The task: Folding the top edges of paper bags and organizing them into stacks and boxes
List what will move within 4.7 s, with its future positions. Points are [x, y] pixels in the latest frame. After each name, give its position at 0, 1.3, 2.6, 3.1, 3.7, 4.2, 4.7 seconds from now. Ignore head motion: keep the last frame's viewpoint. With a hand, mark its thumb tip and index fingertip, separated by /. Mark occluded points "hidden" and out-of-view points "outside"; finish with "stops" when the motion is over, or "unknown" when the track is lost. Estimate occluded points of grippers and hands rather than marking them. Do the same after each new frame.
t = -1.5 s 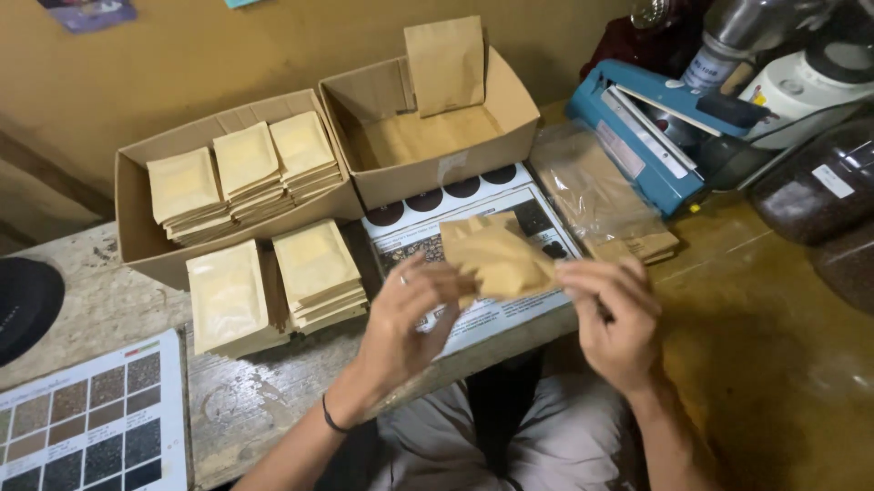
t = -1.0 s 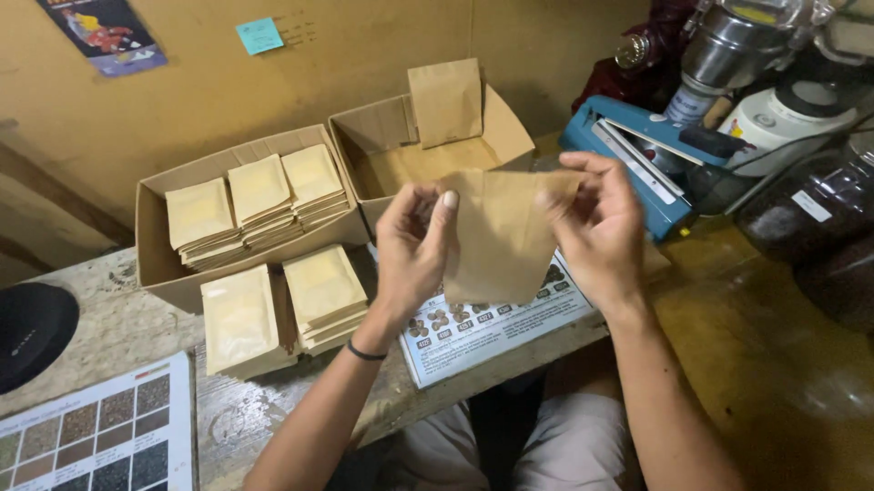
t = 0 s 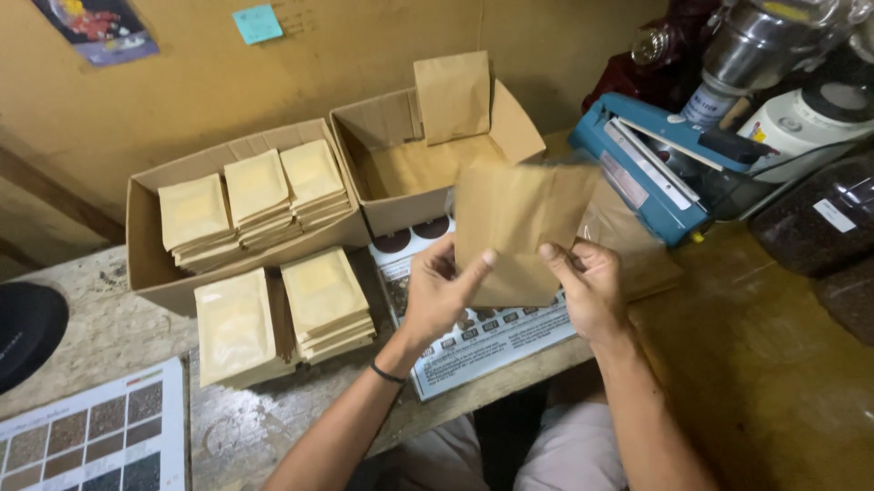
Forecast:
brown paper bag with folded top: [519, 235] [517, 244] [507, 252] [519, 267] [512, 252] [514, 264] [515, 271]
left hand: [507, 249]/[496, 246] [495, 268]/[487, 280] [463, 248]/[465, 268] [443, 253]/[449, 264] [470, 256]/[469, 279] [476, 257]/[476, 278] [500, 285]/[505, 253]
right hand: [538, 239]/[541, 263] [517, 261]/[523, 269] [558, 256]/[559, 271] [561, 260]/[568, 280] [566, 256]/[575, 265] [547, 291]/[557, 266] [553, 280]/[558, 266]

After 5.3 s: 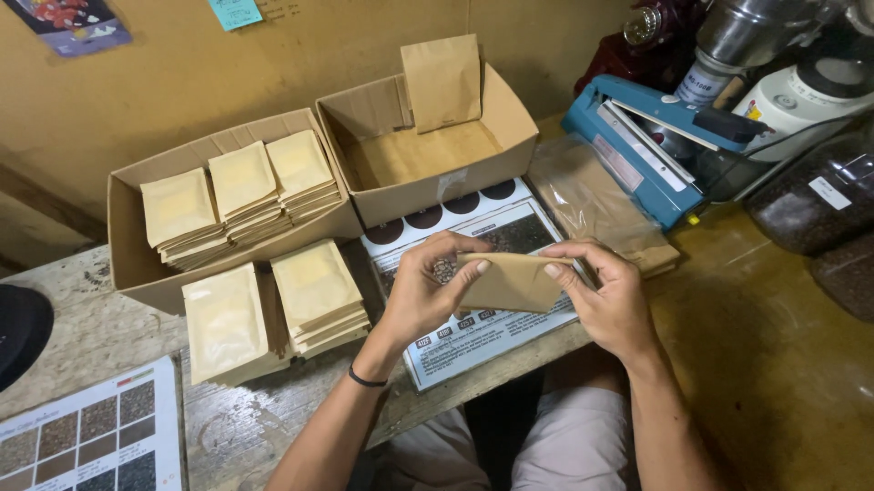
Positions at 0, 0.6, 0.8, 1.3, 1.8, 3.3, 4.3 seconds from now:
left hand: [489, 265]/[491, 249] [507, 266]/[507, 253] [511, 268]/[513, 250] [521, 268]/[516, 251] [516, 265]/[513, 249] [466, 251]/[469, 240] [494, 263]/[500, 247]
right hand: [548, 265]/[548, 256] [528, 263]/[528, 258] [527, 261]/[527, 252] [524, 263]/[525, 258] [548, 261]/[549, 259] [571, 252]/[573, 251] [559, 257]/[551, 256]

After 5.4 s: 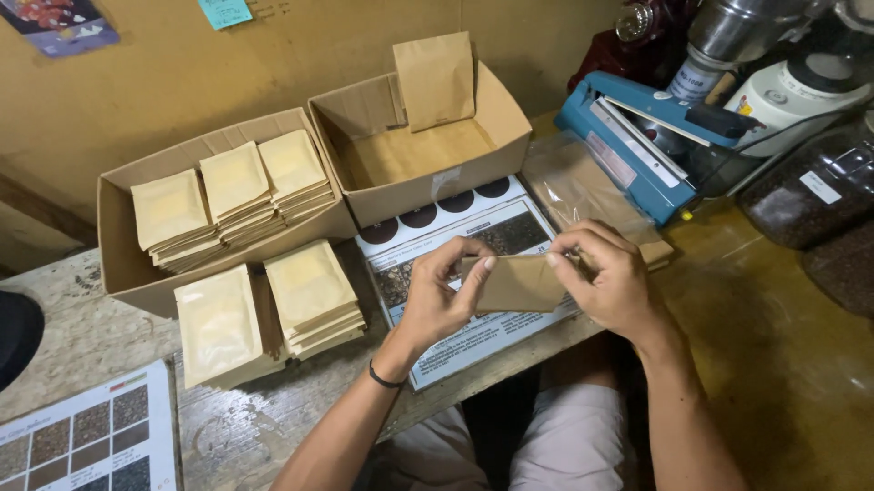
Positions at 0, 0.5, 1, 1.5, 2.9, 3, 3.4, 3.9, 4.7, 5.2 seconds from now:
brown paper bag with folded top: [518, 282] [522, 284] [521, 283] [522, 283] [520, 284] [520, 282] [519, 274] [512, 268] [515, 259] [517, 253]
left hand: [494, 259]/[499, 254] [499, 266]/[502, 263] [478, 263]/[490, 258] [470, 274]/[480, 262] [525, 297]/[523, 261] [523, 297]/[520, 267] [516, 307]/[508, 281] [519, 300]/[502, 281] [508, 288]/[494, 268] [496, 269]/[481, 252]
right hand: [553, 252]/[553, 255] [559, 256]/[559, 260] [565, 256]/[566, 259] [576, 257]/[575, 257] [527, 291]/[536, 262] [526, 283]/[533, 267] [522, 300]/[534, 283] [518, 284]/[529, 270] [513, 275]/[536, 283] [530, 272]/[534, 256]

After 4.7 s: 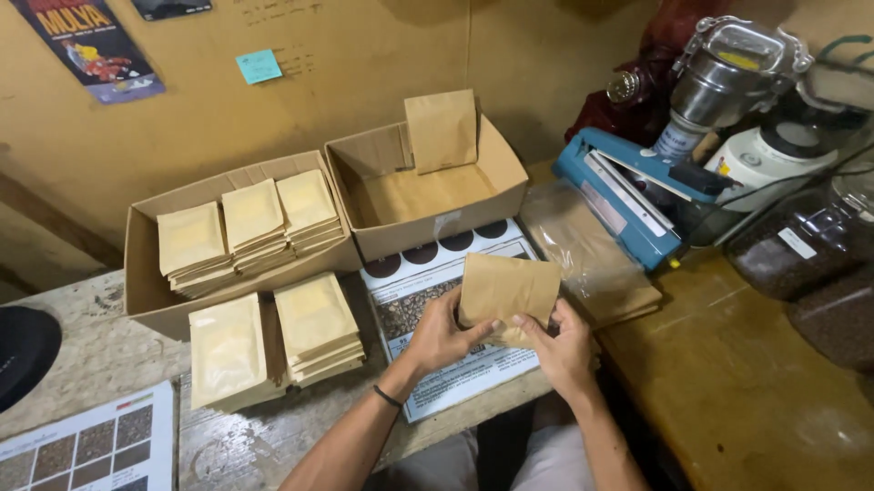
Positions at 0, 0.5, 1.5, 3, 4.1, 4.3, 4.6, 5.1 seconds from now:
brown paper bag with folded top: [508, 296] [510, 291] [448, 143] stops
left hand: [501, 323]/[488, 304] [489, 305]/[476, 289] [426, 151]/[419, 154] [438, 169]/[436, 158] [506, 294]/[501, 272] [506, 295]/[500, 273] [514, 294]/[512, 279] [597, 305]/[592, 298]
right hand: [506, 311]/[528, 320] [522, 309]/[527, 294] [459, 143]/[484, 119] [454, 147]/[475, 174] [615, 306]/[604, 301] [618, 306]/[600, 294] [617, 314]/[606, 298] [617, 311]/[612, 304]

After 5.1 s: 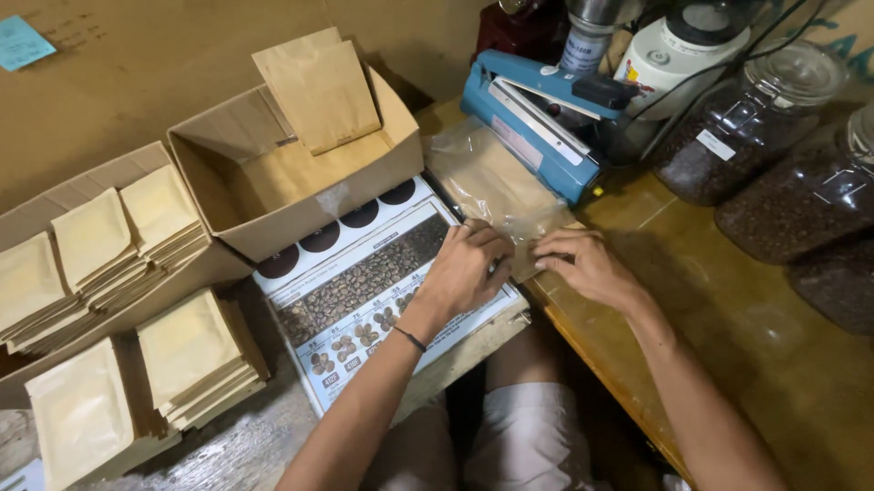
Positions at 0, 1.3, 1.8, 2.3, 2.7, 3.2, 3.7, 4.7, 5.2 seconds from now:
right hand: [540, 265]/[534, 259] [556, 248]/[586, 217] [554, 247]/[587, 216] [600, 211]/[606, 206] [603, 191]/[603, 196] [602, 193]/[599, 198] [602, 195]/[598, 201] [569, 249]/[586, 225] [569, 248]/[586, 223]

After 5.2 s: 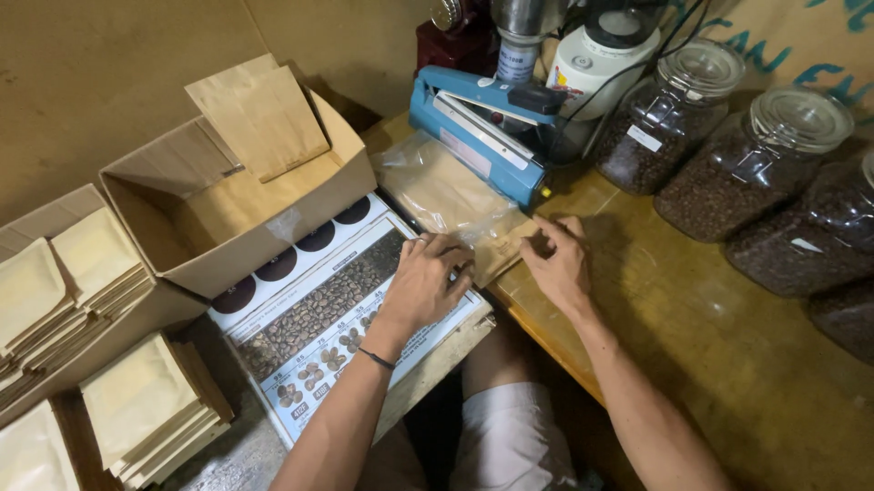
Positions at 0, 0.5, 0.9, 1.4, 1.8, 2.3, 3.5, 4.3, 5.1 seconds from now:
long flat brown paper bag: [457, 207] [457, 207] [457, 207] [457, 207] [460, 209] [463, 210] [404, 234] [341, 333] [335, 332]
left hand: [474, 276]/[471, 263] [473, 279]/[469, 266] [473, 276]/[471, 265] [474, 274]/[469, 264] [474, 277]/[471, 265] [475, 285]/[471, 258] [357, 327]/[354, 329] [341, 392]/[319, 392] [200, 429]/[179, 406]
right hand: [523, 246]/[536, 220] [525, 245]/[539, 218] [525, 245]/[539, 218] [524, 245]/[537, 218] [527, 232]/[524, 213] [532, 246]/[525, 224] [475, 152]/[483, 141] [339, 342]/[323, 313] [345, 331]/[331, 313]

